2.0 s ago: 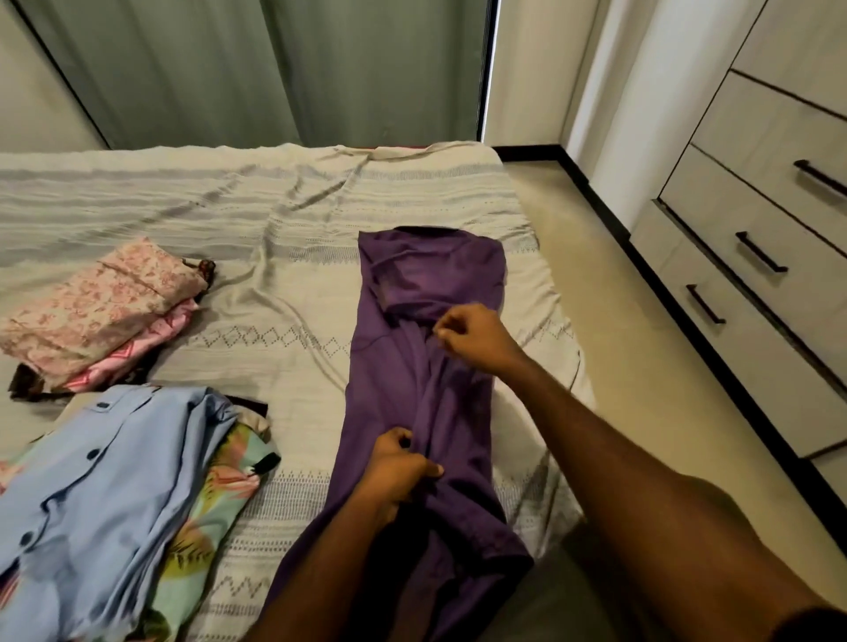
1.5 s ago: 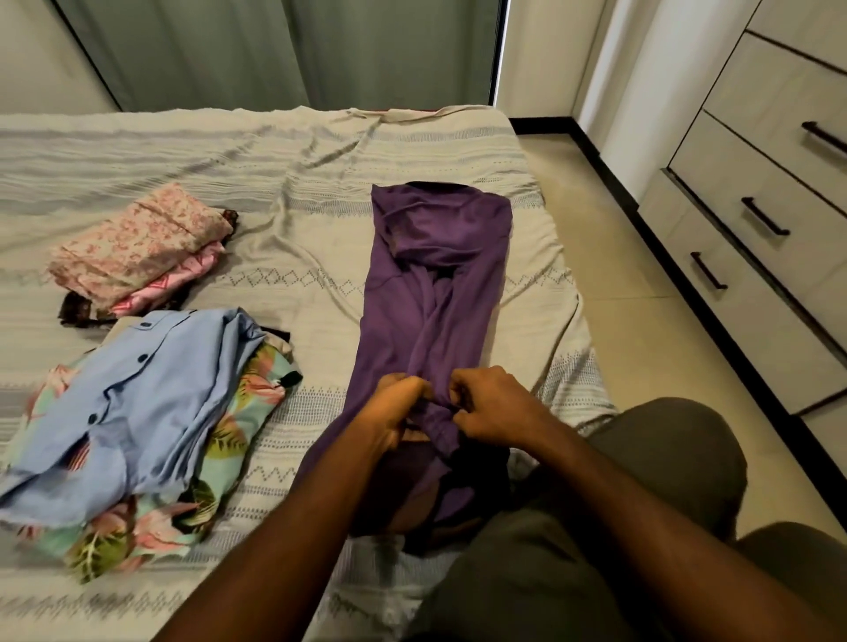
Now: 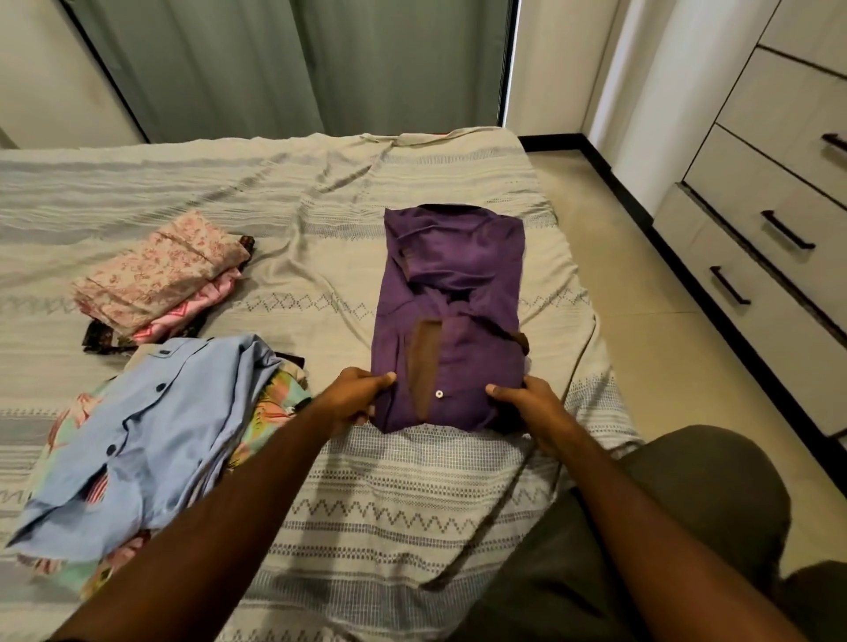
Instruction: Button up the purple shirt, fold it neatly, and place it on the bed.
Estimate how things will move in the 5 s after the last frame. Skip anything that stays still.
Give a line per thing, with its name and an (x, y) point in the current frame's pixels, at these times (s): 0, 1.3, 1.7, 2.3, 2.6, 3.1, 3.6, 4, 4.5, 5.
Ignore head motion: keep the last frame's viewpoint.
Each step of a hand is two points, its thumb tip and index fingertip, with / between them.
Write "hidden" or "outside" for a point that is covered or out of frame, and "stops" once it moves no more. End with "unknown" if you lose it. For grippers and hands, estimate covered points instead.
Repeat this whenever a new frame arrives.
left hand: (393, 380)/(389, 399) (398, 403)/(422, 396) (406, 423)/(412, 414) (420, 404)/(422, 399) (425, 409)/(424, 410) (414, 399)/(418, 410) (430, 401)/(433, 409) (426, 409)/(437, 416) (428, 416)/(434, 417) (434, 412)/(432, 418)
right hand: (483, 388)/(493, 382) (455, 404)/(454, 399) (443, 411)/(448, 408) (439, 405)/(443, 411) (435, 408)/(440, 414) (439, 408)/(441, 413) (437, 407)/(435, 413) (440, 405)/(440, 407) stops

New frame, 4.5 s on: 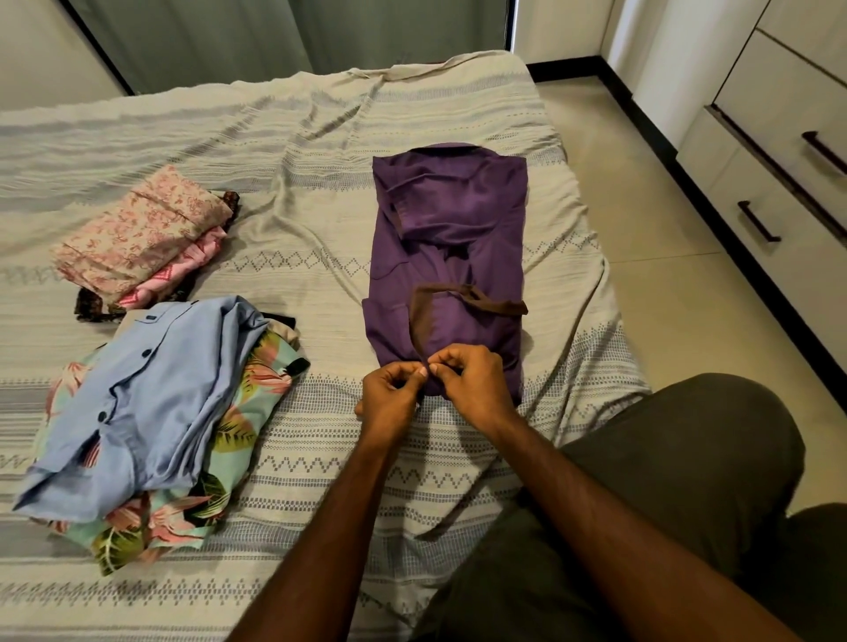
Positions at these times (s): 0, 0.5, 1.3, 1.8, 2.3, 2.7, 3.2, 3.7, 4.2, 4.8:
purple button-up shirt: (447, 269) (446, 266) (444, 266) (447, 272) (445, 269) (441, 263) (439, 259) (443, 259) (443, 265) (446, 241)
left hand: (422, 372)/(428, 374) (428, 368)/(428, 374) (424, 365)/(431, 369) (379, 321)/(372, 315) (408, 332)/(402, 316) (425, 264)/(429, 263) (397, 384)/(400, 348) (395, 358)/(399, 358) (387, 276)/(389, 291) (403, 191)/(364, 207)
right hand: (435, 366)/(432, 363) (428, 363)/(432, 363) (444, 368)/(444, 353) (478, 304)/(502, 286) (446, 306)/(450, 297) (445, 264)/(443, 264) (482, 396)/(476, 339) (514, 357)/(485, 347) (511, 289)/(505, 290) (496, 193)/(537, 203)

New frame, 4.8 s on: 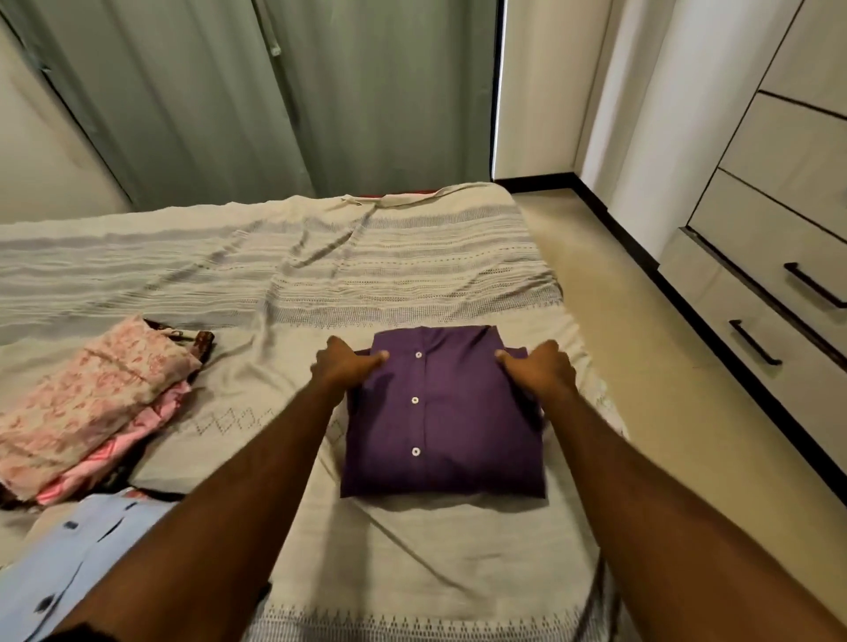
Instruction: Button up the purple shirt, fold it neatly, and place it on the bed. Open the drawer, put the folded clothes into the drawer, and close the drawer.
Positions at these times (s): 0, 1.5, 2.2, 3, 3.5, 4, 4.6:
purple button-up shirt: (443, 413) (102, 617) (65, 614) stops
left hand: (394, 350)/(350, 357) outside (353, 447)/(367, 451) outside outside outside outside
right hand: (496, 351)/(539, 357) outside (436, 473)/(399, 436) outside outside outside outside

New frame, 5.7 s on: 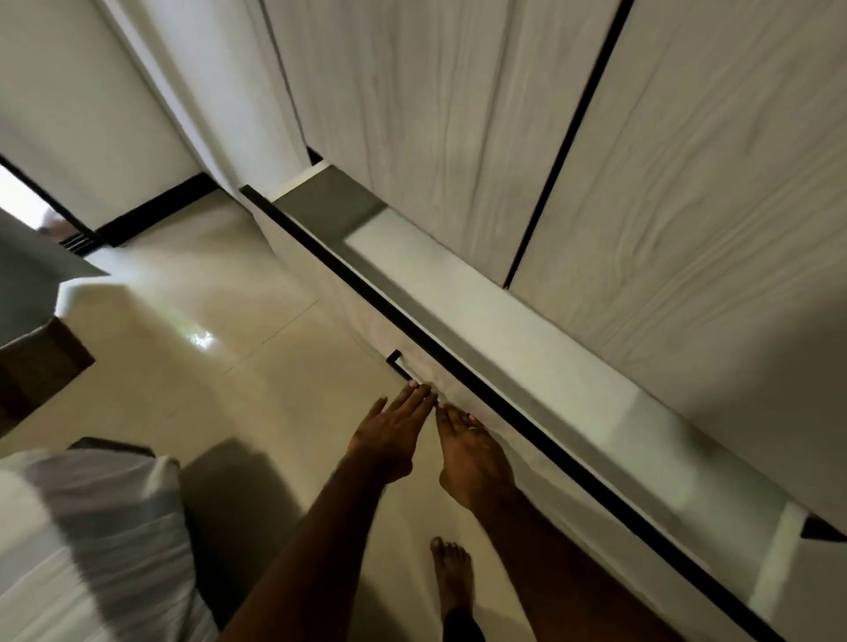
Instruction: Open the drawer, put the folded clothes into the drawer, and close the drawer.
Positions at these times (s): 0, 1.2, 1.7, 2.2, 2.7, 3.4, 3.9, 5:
light wood drawer with black handle: (426, 384) (239, 593) (234, 582) stops
left hand: (402, 445)/(431, 385) outside outside unknown
right hand: (447, 451)/(444, 392) outside/(238, 618) outside unknown

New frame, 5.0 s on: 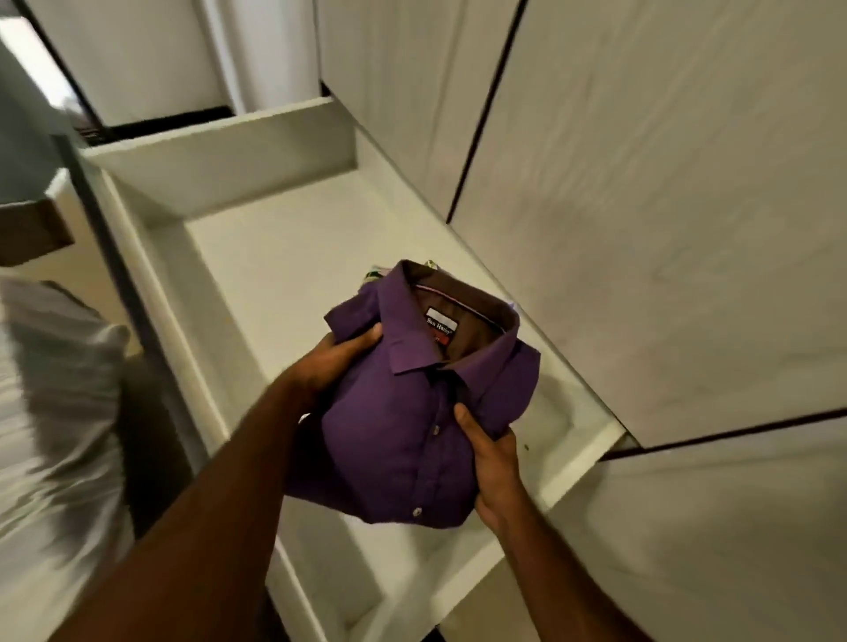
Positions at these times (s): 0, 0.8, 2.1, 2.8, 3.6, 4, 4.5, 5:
purple button-up shirt: (413, 404) (448, 423) (465, 421) stops
stack of blue and tropical-print clothes: (384, 281) (485, 349) hidden hidden hidden hidden hidden hidden
left hand: (391, 329)/(389, 323) (450, 382)/(439, 355) outside unknown
right hand: (448, 407)/(463, 398) (478, 410)/(529, 371) outside unknown

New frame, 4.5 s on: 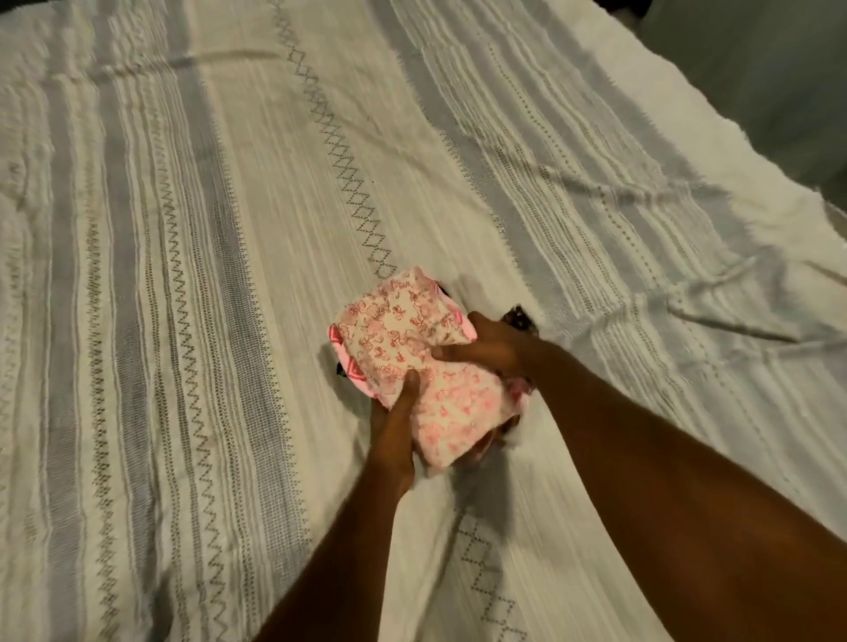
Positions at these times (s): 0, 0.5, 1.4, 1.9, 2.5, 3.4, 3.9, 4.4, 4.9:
stack of pink floral clothes: (423, 368) (578, 555) hidden hidden outside hidden hidden hidden hidden
left hand: (422, 367)/(405, 361) (599, 603)/(557, 523) unknown
right hand: (430, 353)/(444, 334) (617, 588)/(630, 507) unknown

